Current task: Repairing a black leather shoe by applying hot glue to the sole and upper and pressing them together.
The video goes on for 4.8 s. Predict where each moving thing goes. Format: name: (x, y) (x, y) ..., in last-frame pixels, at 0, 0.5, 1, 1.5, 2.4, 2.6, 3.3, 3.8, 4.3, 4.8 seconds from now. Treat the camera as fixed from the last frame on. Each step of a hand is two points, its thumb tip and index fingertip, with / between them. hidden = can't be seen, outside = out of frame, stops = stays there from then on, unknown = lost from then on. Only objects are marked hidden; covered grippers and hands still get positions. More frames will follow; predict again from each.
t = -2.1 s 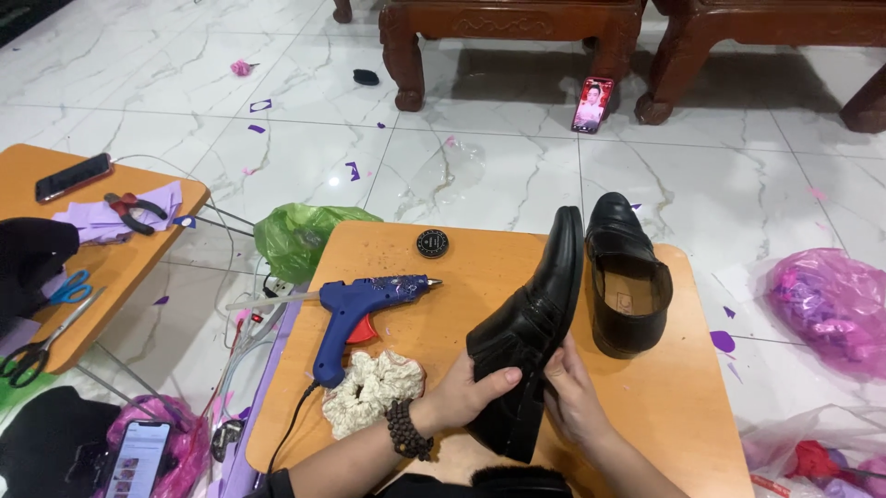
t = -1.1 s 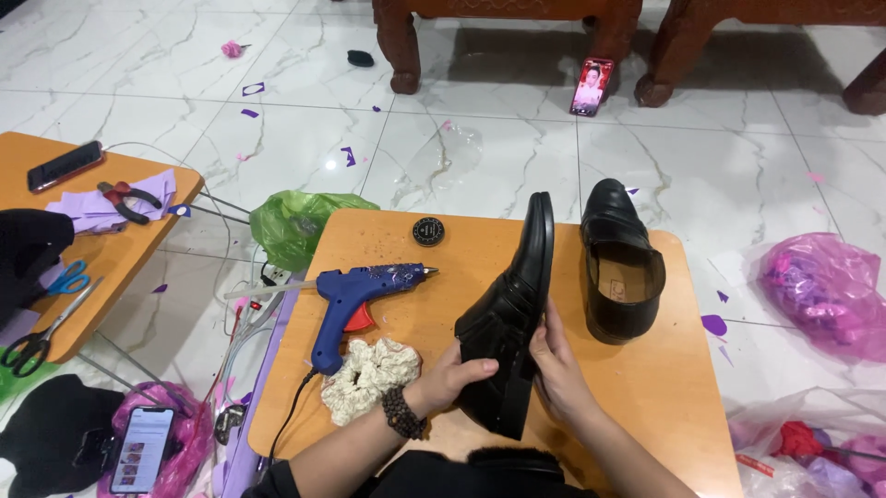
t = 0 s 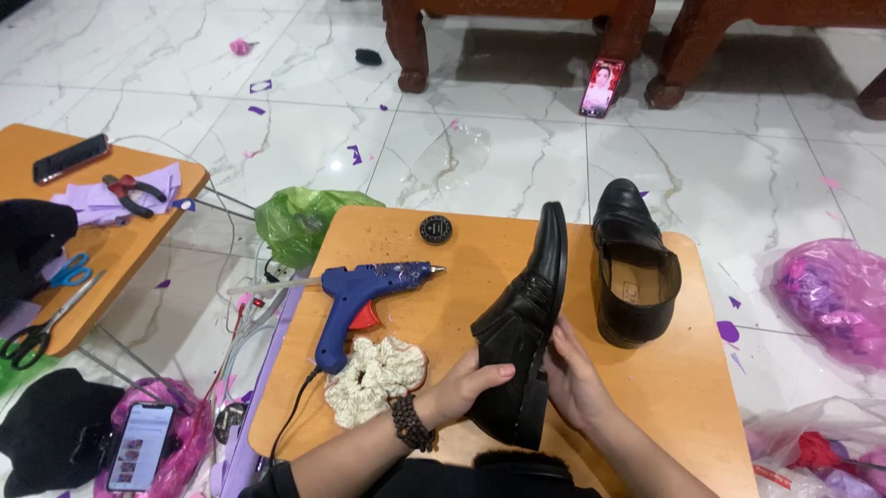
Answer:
left hand: (513, 368)/(526, 351) (483, 368)/(477, 363) outside outside/(330, 50) (198, 340)/(174, 226) (250, 157)/(179, 20) (213, 357)/(221, 308) (234, 339)/(238, 301) (282, 309)/(284, 269) (340, 374)/(373, 300)
right hand: (553, 331)/(545, 301) (560, 317)/(529, 317) (556, 317)/(531, 316) (554, 316)/(535, 313) (548, 317)/(533, 312) (550, 317)/(528, 315) stops

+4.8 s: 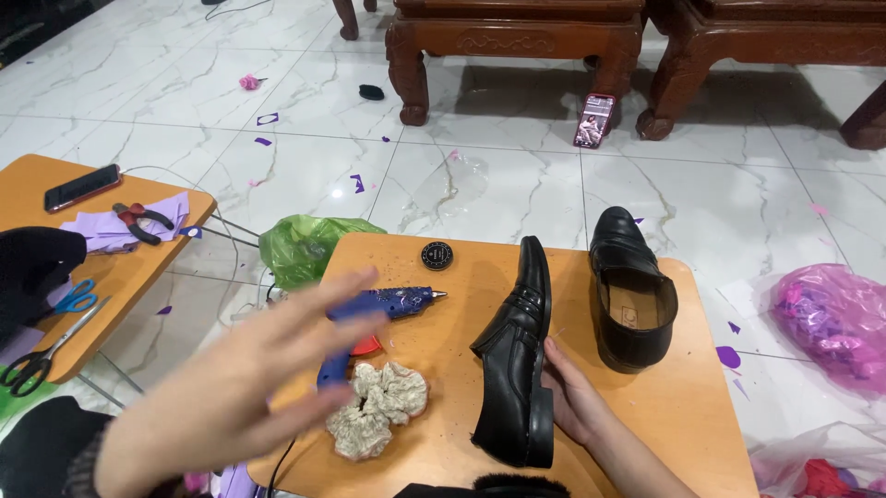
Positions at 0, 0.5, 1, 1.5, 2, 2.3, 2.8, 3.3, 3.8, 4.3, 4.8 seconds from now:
black leather shoe: (518, 351) (520, 350) (514, 353) (514, 358) (535, 360) (545, 355) (557, 345) (524, 331) (566, 310) (552, 329) (550, 319)
left hand: (351, 394)/(385, 321) (510, 411)/(504, 385) (513, 377)/(526, 372) (517, 396)/(531, 379) (534, 419)/(554, 396) (545, 414)/(569, 395) (553, 412)/(578, 390) (536, 390)/(551, 357) (512, 369)/(514, 347) (537, 386)/(515, 331) (557, 436)/(508, 319)
right hand: (545, 342)/(529, 340) (545, 344)/(533, 345) (541, 366)/(519, 333) (544, 384)/(531, 328) (556, 399)/(543, 345) (565, 395)/(545, 346) (569, 390)/(551, 349) (547, 364)/(533, 328) (578, 346)/(567, 332) (593, 331)/(562, 322) (594, 326)/(549, 325)

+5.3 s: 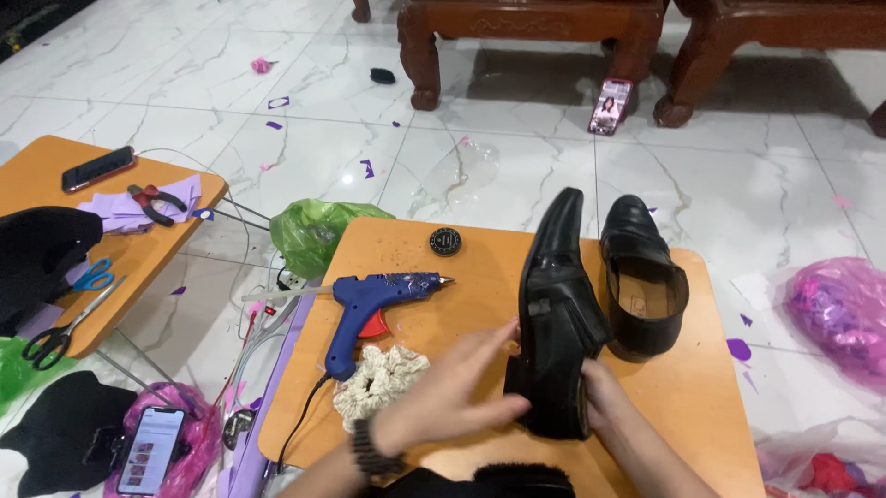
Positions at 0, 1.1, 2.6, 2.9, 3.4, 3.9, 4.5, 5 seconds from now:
black leather shoe: (558, 315) (580, 305) (576, 296) (572, 292) (571, 296) (574, 296) (573, 300) (569, 302)
blue hot glue gun: (370, 296) (416, 312) (454, 323) (456, 324) (455, 327) (460, 323) (453, 345) (452, 347)
left hand: (517, 396)/(510, 318) (423, 380)/(442, 344) (456, 386)/(458, 336) (460, 394)/(459, 363) (459, 395)/(460, 373) (462, 395)/(463, 371) (455, 416)/(457, 393) (455, 415)/(455, 395)
right hand: (558, 362)/(548, 345) (576, 337)/(556, 321) (570, 348)/(573, 327) (569, 344)/(569, 323) (570, 347)/(572, 327) (573, 348)/(574, 330) stops

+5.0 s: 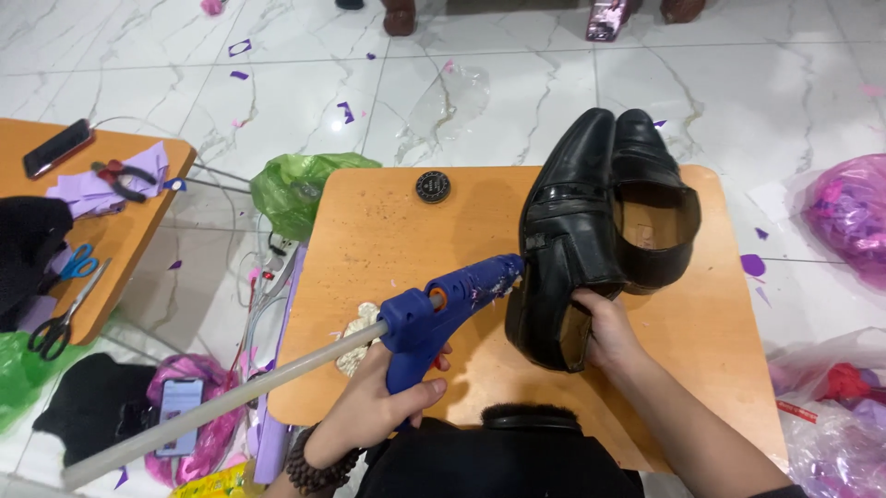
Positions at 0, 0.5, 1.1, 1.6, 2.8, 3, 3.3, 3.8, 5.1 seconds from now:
black leather shoe: (566, 242) (571, 242) (564, 257) (550, 265) (559, 274) (558, 289) (543, 302) stops
blue hot glue gun: (435, 311) (427, 309) (334, 278) (349, 261) stops
left hand: (444, 380)/(444, 357) (431, 384)/(437, 359) (321, 298)/(331, 310) (356, 284)/(333, 261) (529, 356)/(504, 279) (517, 354)/(517, 289) (496, 332)/(514, 301) (502, 319)/(521, 300) (509, 322)/(524, 303)
right hand: (572, 293)/(571, 276) (574, 290)/(575, 269) (575, 293)/(563, 285) (561, 305)/(549, 292) (563, 300)/(579, 241) (564, 300)/(572, 249) (562, 310)/(559, 261) (557, 313)/(565, 258) (561, 316)/(568, 259)

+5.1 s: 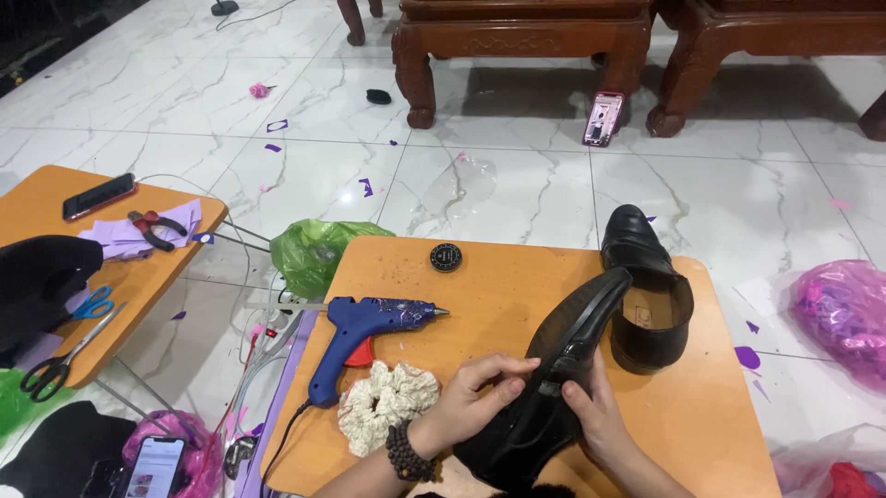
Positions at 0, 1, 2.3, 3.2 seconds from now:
left hand: (521, 385)/(535, 368) (526, 387)/(542, 371) (518, 379)/(531, 340) (522, 383)/(533, 338)
right hand: (568, 385)/(573, 331) (560, 391)/(572, 338) (530, 415)/(564, 324) (543, 380)/(571, 311)

